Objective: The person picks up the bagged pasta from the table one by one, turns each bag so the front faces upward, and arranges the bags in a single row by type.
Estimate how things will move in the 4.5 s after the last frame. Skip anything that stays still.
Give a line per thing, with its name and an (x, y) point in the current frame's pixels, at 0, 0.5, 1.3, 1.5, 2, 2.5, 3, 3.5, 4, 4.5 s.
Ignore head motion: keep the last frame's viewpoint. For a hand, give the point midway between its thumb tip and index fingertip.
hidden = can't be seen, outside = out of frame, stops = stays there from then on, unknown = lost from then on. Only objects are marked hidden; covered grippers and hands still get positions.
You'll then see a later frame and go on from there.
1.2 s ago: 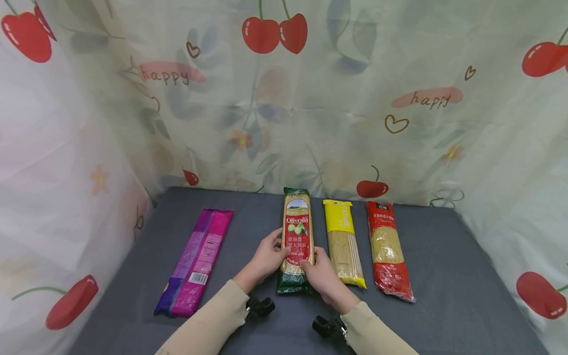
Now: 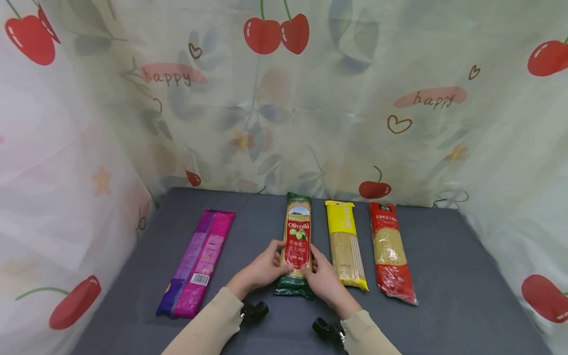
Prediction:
pink and purple spaghetti bag: (198, 261) (198, 261) (198, 261) (198, 261) (198, 261) (198, 261) (198, 261) (197, 270) (197, 272) (212, 260)
left hand: (289, 252) (290, 252) (289, 254) (285, 261) (253, 244) (223, 220) (221, 214) (219, 222) (219, 216) (216, 204)
right hand: (304, 251) (305, 251) (305, 251) (308, 249) (280, 251) (234, 278) (210, 295) (207, 300) (210, 298) (223, 285)

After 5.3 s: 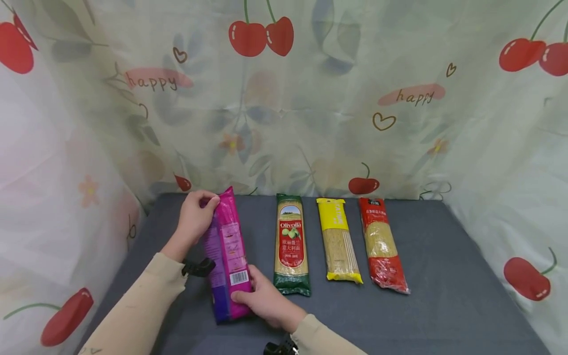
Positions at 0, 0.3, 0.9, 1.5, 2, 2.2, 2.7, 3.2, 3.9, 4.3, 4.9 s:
pink and purple spaghetti bag: (226, 255) (232, 255) (256, 236) (255, 229) (247, 225) (241, 227) (243, 235) (248, 239) (250, 242) (248, 248) (249, 253)
left hand: (220, 198) (231, 200) (254, 219) (251, 215) (244, 211) (239, 213) (237, 214) (237, 216) (241, 219) (245, 233) (245, 243)
right hand: (235, 280) (242, 277) (261, 257) (264, 251) (257, 254) (252, 258) (246, 261) (264, 250) (264, 258) (260, 264) (258, 267)

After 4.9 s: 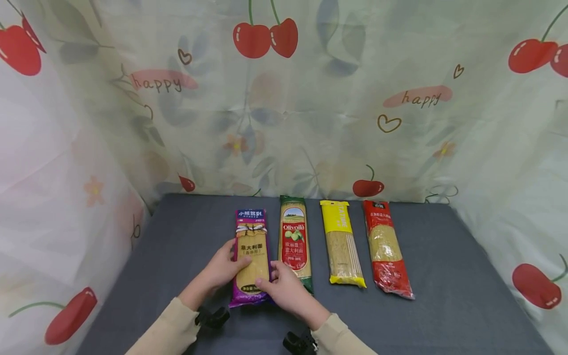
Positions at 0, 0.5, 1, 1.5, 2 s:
pink and purple spaghetti bag: (251, 255) (252, 239) stops
right hand: (260, 269) (259, 257) (253, 260) stops

